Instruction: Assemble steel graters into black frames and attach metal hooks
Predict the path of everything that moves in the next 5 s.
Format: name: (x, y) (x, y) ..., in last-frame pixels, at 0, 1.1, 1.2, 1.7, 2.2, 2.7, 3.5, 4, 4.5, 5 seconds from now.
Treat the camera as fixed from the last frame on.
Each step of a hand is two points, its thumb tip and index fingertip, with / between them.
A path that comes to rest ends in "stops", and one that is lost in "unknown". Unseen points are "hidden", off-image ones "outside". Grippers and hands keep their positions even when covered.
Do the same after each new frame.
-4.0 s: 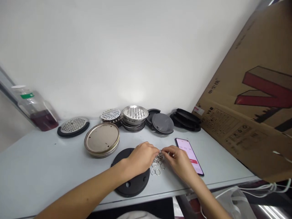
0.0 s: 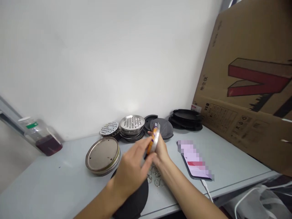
perforated steel grater lid: (156, 139) (128, 140) (130, 143) (129, 144) (125, 146) (116, 140) (98, 139) (111, 131) (127, 120) (127, 120)
small spiked steel grater disc: hidden hidden hidden hidden hidden (147, 136) (154, 127) (157, 124) (151, 131) (146, 129)
round steel base plate: (152, 140) (133, 139) (135, 141) (136, 143) (133, 143) (147, 137) (154, 127) (158, 124) (149, 131) (146, 130)

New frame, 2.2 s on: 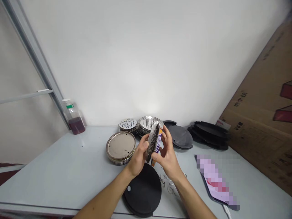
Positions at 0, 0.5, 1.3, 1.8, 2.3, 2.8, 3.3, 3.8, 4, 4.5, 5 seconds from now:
perforated steel grater lid: (152, 142) (142, 135) (124, 130) (137, 125) (151, 120) stops
small spiked steel grater disc: hidden (170, 140) (176, 132) (179, 130) (173, 135) (169, 132) (168, 132) (167, 135) (166, 135) (164, 136) (164, 137)
round steel base plate: (158, 142) (169, 140) (176, 133) (181, 131) (172, 134) (169, 133) (170, 133) (169, 136) (168, 136) stops
left hand: (147, 140)/(153, 135) (130, 127)/(144, 127) (120, 132)/(118, 128) unknown
right hand: (152, 151)/(164, 126) (187, 129)/(173, 127) (185, 133)/(185, 130) (192, 131)/(192, 130) (191, 130)/(180, 129) (189, 131)/(179, 132) (191, 134)/(182, 141) (189, 139)/(188, 153) (187, 141)/(185, 154) (183, 143)/(180, 152) (184, 143)/(181, 153)

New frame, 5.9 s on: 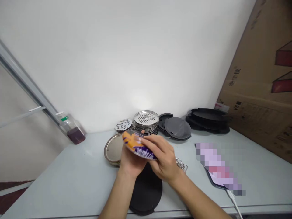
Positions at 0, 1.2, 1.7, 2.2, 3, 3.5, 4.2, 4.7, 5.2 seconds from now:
black round plastic frame: (146, 190) (146, 190) (146, 190) (146, 190) (141, 187) (138, 185) (138, 185) (145, 185) (147, 181)
small spiked steel grater disc: hidden (126, 116) (123, 125) stops
round steel base plate: (139, 145) (164, 129) (146, 157) (135, 152) (118, 147) stops
small metal hook: hidden hidden hidden hidden hidden hidden (158, 164) (152, 156) (153, 161)
left hand: (132, 133)/(143, 132) (132, 116)/(128, 109) (93, 133)/(95, 117) (74, 149)/(74, 126) (114, 160)/(110, 154) unknown
right hand: (150, 152)/(142, 142) (173, 125)/(171, 124) (149, 143)/(149, 144) (139, 142)/(143, 148) (146, 174)/(145, 156) (146, 163)/(150, 173) (161, 165)/(156, 163) (157, 159)/(152, 158) (160, 164)/(155, 163)

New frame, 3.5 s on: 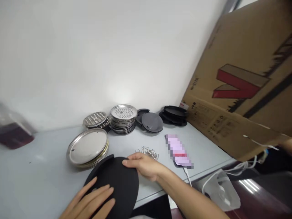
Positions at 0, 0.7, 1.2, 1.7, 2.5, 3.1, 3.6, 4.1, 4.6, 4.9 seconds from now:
black round plastic frame: (113, 186) (112, 186) (121, 183) (122, 177) (123, 180) (126, 174) (126, 177) (126, 168) stops
small metal hook: hidden (134, 158) (129, 151) (129, 155) (127, 156) (122, 150) (118, 151) (127, 148) (126, 128) (127, 131)
right hand: (123, 159)/(126, 168) (138, 159)/(133, 157) (134, 153)/(129, 153) (135, 158)/(131, 157) (136, 158)/(128, 155) (126, 147)/(124, 150) (122, 147)/(120, 149) (131, 147)/(130, 148) (128, 125)/(126, 124) (129, 129)/(128, 128)

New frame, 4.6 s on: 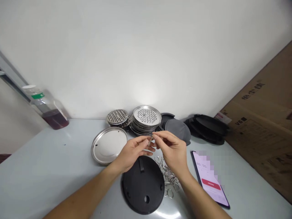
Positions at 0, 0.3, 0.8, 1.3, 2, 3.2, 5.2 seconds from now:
small metal hook: (151, 139) (152, 143) (151, 146) (148, 146) (149, 149) (149, 145) hidden
left hand: (149, 140)/(154, 139) (150, 148)/(153, 147) (148, 149)/(150, 153) (147, 147)/(151, 145) (149, 151)/(149, 148) (145, 148)/(146, 145) unknown
right hand: (155, 137)/(153, 136) (154, 140)/(153, 139) (153, 143)/(152, 141) (152, 146)/(149, 146) (152, 149)/(148, 147) (151, 145)/(148, 145) unknown

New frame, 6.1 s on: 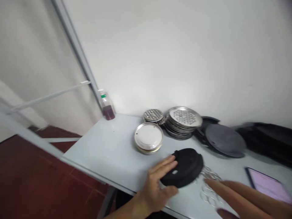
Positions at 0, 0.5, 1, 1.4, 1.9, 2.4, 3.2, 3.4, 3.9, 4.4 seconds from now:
black round plastic frame: (182, 168) (206, 160) (289, 135) outside stops
round steel base plate: (148, 136) (148, 136) (148, 136) (148, 136) (143, 138) (141, 138) (140, 138) (140, 137) (136, 136) (173, 174)
left hand: (179, 192)/(177, 162) (173, 160)/(189, 165) (145, 153)/(138, 139) (152, 153)/(141, 133) (141, 143)/(133, 136) (140, 141)/(133, 135) (146, 149)/(137, 138) (143, 147)/(137, 137) (140, 148)/(131, 150) (174, 193)/(165, 189)

